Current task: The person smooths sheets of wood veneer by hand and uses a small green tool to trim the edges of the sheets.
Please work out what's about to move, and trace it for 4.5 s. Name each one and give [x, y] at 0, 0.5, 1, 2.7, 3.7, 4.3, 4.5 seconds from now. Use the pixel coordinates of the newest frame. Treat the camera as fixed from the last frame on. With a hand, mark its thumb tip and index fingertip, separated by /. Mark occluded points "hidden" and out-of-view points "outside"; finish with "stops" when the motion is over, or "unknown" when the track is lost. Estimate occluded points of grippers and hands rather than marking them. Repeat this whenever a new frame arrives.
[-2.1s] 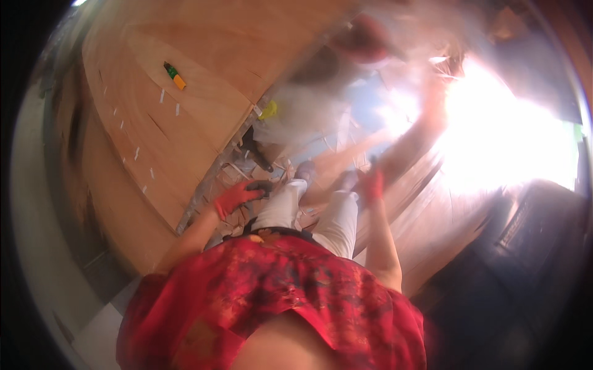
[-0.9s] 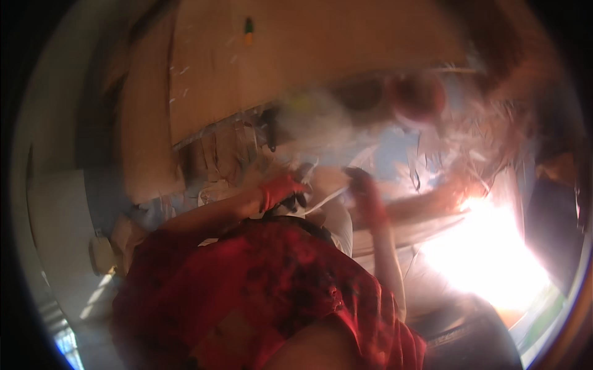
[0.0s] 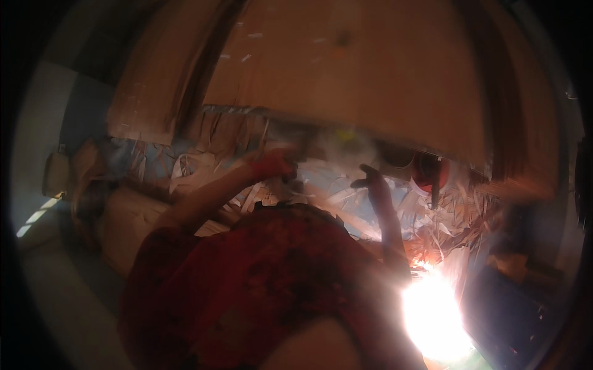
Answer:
roll of white veneer tape: [291, 168] [311, 136] [329, 135] hidden [328, 104] [333, 93] [334, 90]
left hand: [295, 170]/[302, 160] [311, 151]/[316, 127] [329, 142]/[335, 135] [160, 162]/[159, 160] [334, 109]/[340, 96] [338, 94]/[339, 95] [339, 90]/[339, 93]
right hand: [364, 175]/[363, 167] [318, 139]/[317, 137] [343, 146]/[340, 151] [387, 164]/[389, 154] [339, 112]/[339, 111] [367, 107]/[374, 98] [355, 103]/[361, 91]

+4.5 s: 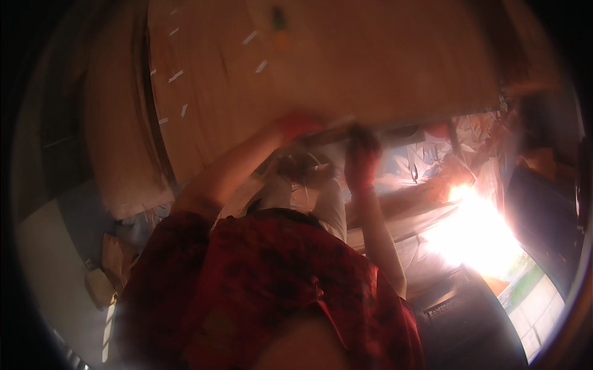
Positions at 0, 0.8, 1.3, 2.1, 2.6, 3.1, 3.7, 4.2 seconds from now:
roll of white veneer tape: [313, 131] [203, 172] [243, 155] [206, 194] [167, 203] [166, 198] [168, 198] [155, 204]
left hand: [319, 131]/[321, 129] [206, 168]/[211, 168] [250, 148]/[252, 149] [212, 189]/[215, 186] [170, 192]/[172, 189] [168, 189]/[169, 190] [170, 191]/[173, 190] [155, 202]/[159, 200]
right hand: [348, 145]/[350, 128] [321, 146]/[323, 126] [281, 158]/[280, 138] [277, 177]/[267, 153] [258, 177]/[253, 158] [250, 177]/[239, 156] [197, 200]/[183, 183] [184, 204]/[173, 189]

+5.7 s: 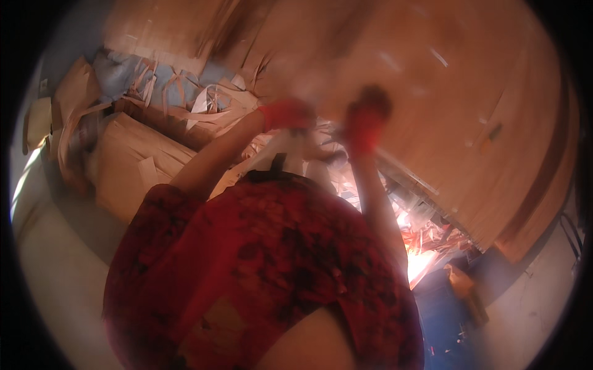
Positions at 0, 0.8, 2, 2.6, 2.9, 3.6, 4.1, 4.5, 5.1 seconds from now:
roll of white veneer tape: [304, 122] [310, 98] hidden hidden hidden [317, 123] [323, 121] [320, 122] [264, 118]
left hand: [312, 126]/[311, 125] [309, 103]/[315, 96] [436, 179]/[450, 162] [363, 146]/[371, 124] [334, 137]/[347, 115] [315, 137]/[317, 131] [325, 123]/[326, 122] [321, 124]/[322, 123] [272, 118]/[272, 117]
right hand: [353, 107]/[364, 89] [453, 162]/[465, 160] [490, 207]/[497, 209] [484, 207]/[494, 205] [428, 185]/[440, 172] [371, 158]/[385, 137] [378, 157]/[387, 138] [372, 142]/[387, 124] [348, 109]/[367, 89]

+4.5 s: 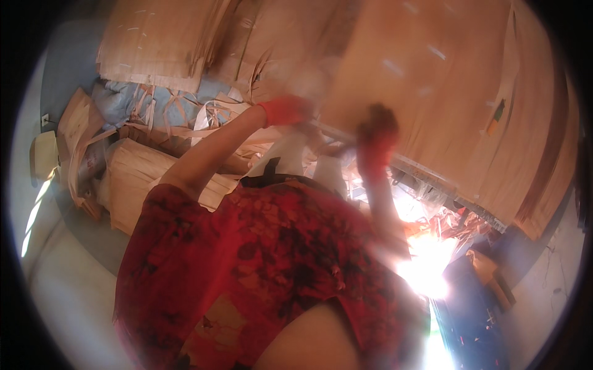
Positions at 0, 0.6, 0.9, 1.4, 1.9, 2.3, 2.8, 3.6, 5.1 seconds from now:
green and yellow utility knife: [497, 117] [497, 117] [497, 117] [497, 117] [497, 117] [497, 117] [500, 106] [440, 99] [429, 125]
roll of white veneer tape: [304, 117] [252, 121] [310, 96] [471, 133] [492, 147] [508, 156] [471, 104] outside [308, 8]
left hand: [306, 118]/[307, 117] [259, 119]/[260, 119] [317, 89]/[318, 92] [480, 132]/[476, 133] [496, 144]/[494, 143] [511, 152]/[509, 151] [476, 96]/[470, 95] outside outside/[317, 5]
right hand: [359, 128]/[370, 107] [329, 99]/[344, 76] [401, 121]/[428, 108] [484, 163]/[502, 165] [508, 197]/[513, 198] [509, 208]/[513, 205] [515, 124]/[522, 124] [445, 79]/[455, 86] [447, 130]/[459, 133]

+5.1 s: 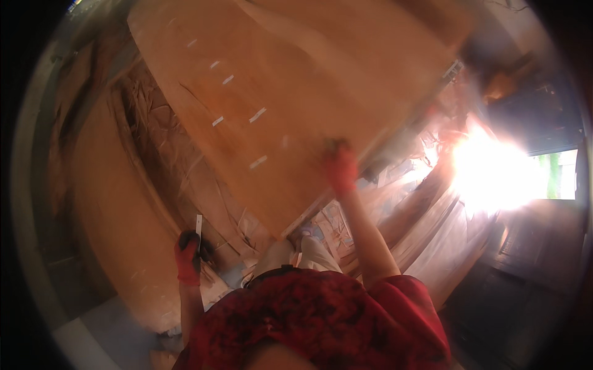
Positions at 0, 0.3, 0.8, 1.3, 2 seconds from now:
green and yellow utility knife: [334, 148] [379, 162] [338, 206] [329, 194] [315, 210]
roll of white veneer tape: [197, 244] [224, 230] [252, 224] [255, 221] [249, 233]
left hand: [194, 238]/[198, 237] [221, 227]/[224, 224] [251, 216]/[254, 213] [256, 212]/[259, 211] [250, 223]/[253, 222]
right hand: [326, 154]/[333, 142] [367, 169]/[368, 165] [326, 218]/[324, 211] [319, 209]/[314, 199] [304, 224]/[301, 212]

